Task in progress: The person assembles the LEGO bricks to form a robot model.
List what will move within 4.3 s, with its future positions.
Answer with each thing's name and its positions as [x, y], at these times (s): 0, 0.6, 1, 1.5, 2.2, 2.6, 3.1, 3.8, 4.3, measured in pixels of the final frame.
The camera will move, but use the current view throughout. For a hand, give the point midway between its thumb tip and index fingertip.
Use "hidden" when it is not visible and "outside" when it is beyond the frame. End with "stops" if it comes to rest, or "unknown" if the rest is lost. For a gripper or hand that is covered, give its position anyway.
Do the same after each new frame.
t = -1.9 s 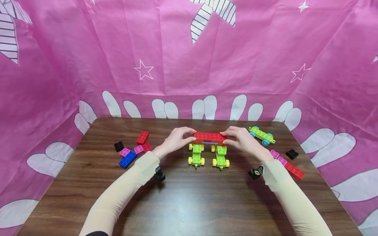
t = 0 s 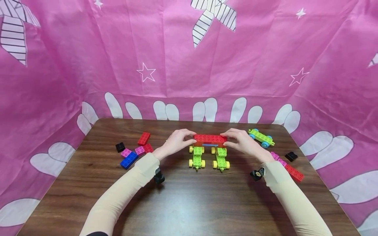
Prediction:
black square brick: [120, 147] [120, 147] [120, 147] [120, 147] [120, 147] [120, 145] [123, 142] [124, 140] [133, 133]
left hand: [200, 139] [191, 138] [167, 132] [140, 135] [119, 145] [119, 147] [123, 143] [124, 141] [133, 135]

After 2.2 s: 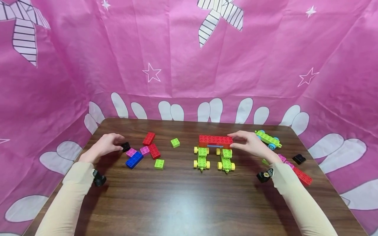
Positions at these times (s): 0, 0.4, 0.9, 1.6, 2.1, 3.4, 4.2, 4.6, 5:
black square brick: [125, 147] [126, 145] [129, 141] [130, 140] [138, 133] [177, 131] [195, 132] [197, 133] [199, 135]
left hand: [124, 145] [125, 146] [128, 143] [129, 140] [138, 135] [178, 132] [197, 134] [199, 136] [201, 136]

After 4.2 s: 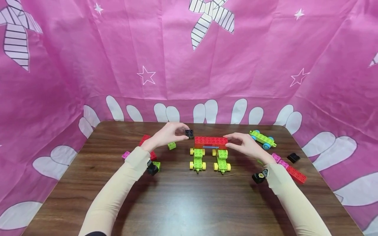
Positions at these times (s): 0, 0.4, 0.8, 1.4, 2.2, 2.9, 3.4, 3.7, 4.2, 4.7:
black square brick: [189, 133] [191, 134] [194, 136] stops
left hand: [192, 135] [194, 137] [196, 137] stops

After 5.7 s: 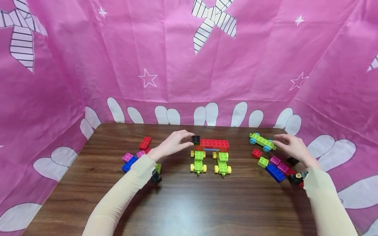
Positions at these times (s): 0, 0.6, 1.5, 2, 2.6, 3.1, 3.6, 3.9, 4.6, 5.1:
black square brick: [292, 161] [292, 160] [284, 153] [268, 145] [252, 143] [242, 144] [236, 143] [235, 144] [232, 143] [230, 143]
right hand: [279, 140] [296, 158] [289, 153] [273, 146] [256, 144] [247, 144] [240, 144] [239, 144] [236, 144] [235, 144]

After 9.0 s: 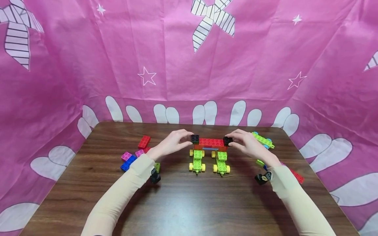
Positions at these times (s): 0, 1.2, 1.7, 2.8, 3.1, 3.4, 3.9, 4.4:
left hand: [197, 140] [196, 141] [195, 140] [175, 145] [174, 147] [174, 147] [173, 147] [173, 145]

